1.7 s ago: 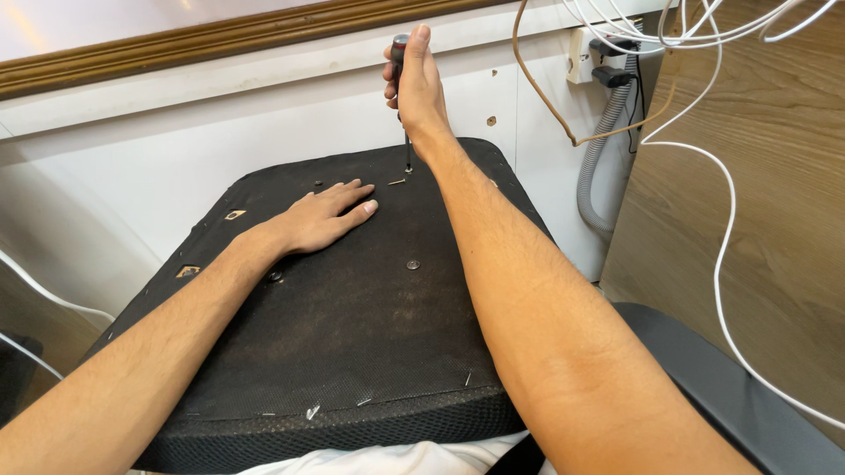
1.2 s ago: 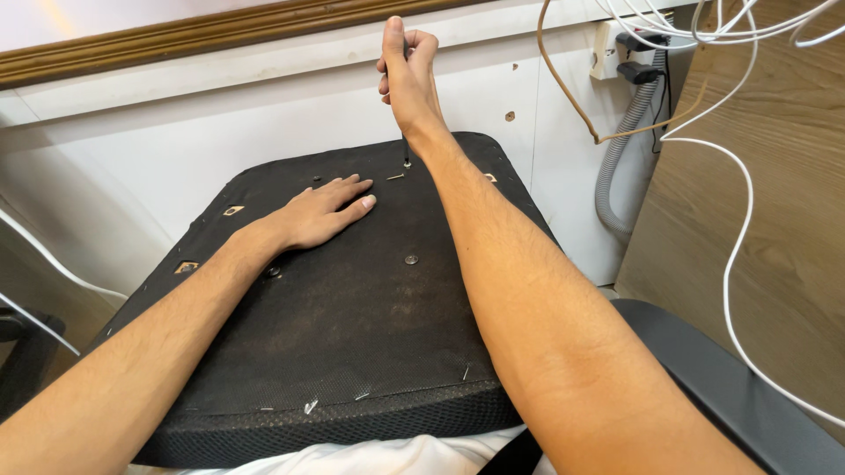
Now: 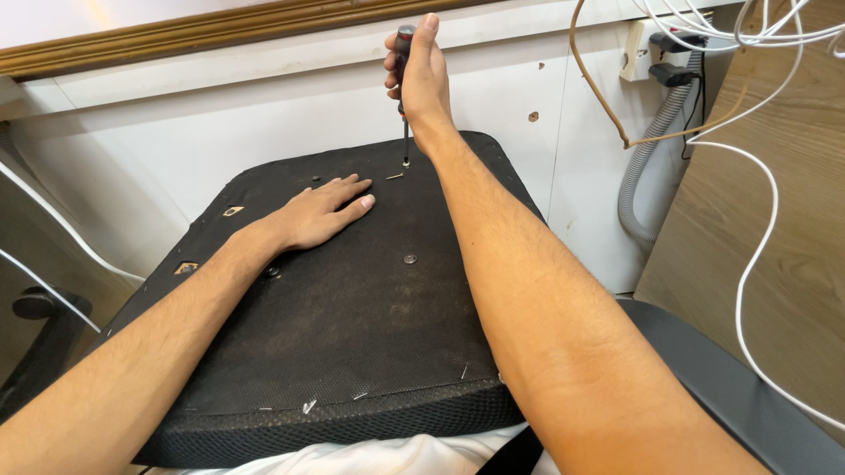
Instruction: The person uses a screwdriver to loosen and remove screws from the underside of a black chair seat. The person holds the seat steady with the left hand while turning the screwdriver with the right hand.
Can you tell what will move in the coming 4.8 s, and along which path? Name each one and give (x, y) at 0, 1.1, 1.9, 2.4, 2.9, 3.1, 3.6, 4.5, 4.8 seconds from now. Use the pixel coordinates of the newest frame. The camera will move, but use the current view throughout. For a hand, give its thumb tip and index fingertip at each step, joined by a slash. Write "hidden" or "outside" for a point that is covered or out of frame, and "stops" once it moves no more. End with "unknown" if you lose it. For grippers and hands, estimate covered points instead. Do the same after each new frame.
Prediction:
right hand: (430, 22)/(391, 46) (407, 25)/(397, 45) (416, 25)/(381, 50) (404, 26)/(392, 46) (418, 26)/(381, 50) (409, 26)/(391, 47) (413, 22)/(389, 46) (406, 22)/(391, 47) (415, 24)/(397, 42)

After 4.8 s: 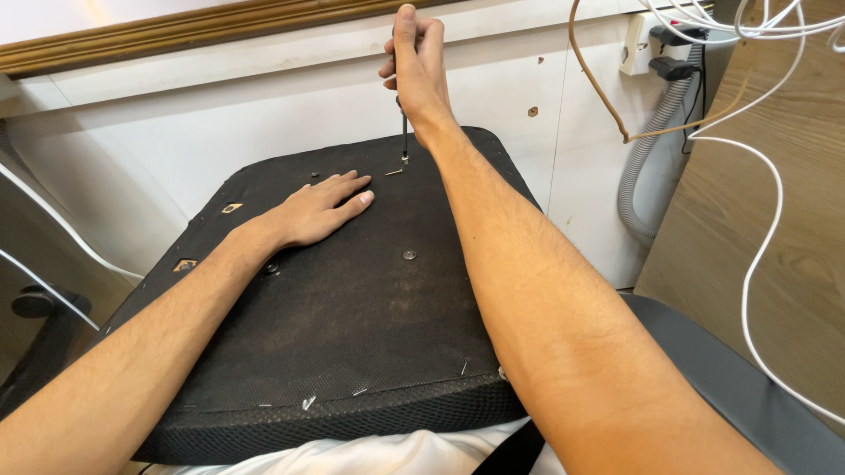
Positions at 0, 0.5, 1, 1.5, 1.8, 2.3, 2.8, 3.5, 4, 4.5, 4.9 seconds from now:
right hand: (414, 16)/(397, 35) (423, 14)/(392, 42) (404, 15)/(391, 38) (421, 9)/(391, 33) (430, 9)/(393, 34) (411, 14)/(400, 34) (427, 12)/(390, 34) (425, 12)/(399, 35) (420, 13)/(392, 33) (401, 12)/(379, 38) (417, 15)/(405, 29)

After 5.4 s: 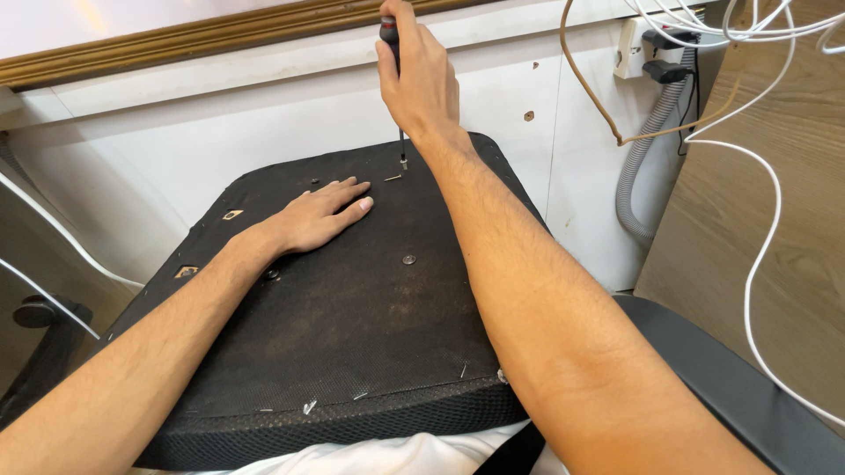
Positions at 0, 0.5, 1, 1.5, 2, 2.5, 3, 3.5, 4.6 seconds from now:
right hand: (379, 45)/(387, 4) (371, 62)/(375, 13) (381, 65)/(375, 11) (377, 68)/(382, 13) (394, 67)/(391, 8) (378, 70)/(379, 11) (387, 68)/(382, 12) (378, 71)/(384, 13) (387, 65)/(388, 11)

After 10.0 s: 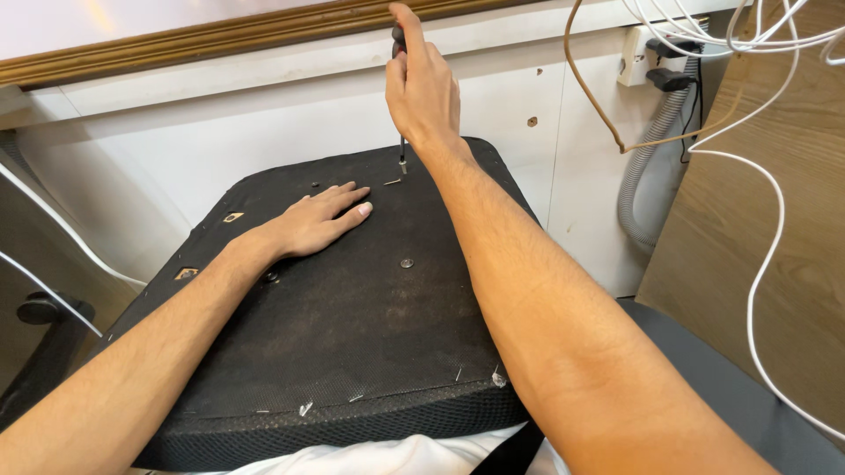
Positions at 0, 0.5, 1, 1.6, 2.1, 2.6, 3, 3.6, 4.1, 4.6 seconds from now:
right hand: (396, 56)/(394, 8) (368, 47)/(363, 5) (372, 50)/(372, 8) (390, 65)/(393, 14) (395, 71)/(399, 12) (401, 71)/(405, 19) (403, 70)/(412, 15) (401, 68)/(405, 14) (400, 69)/(404, 21) (401, 66)/(409, 8)

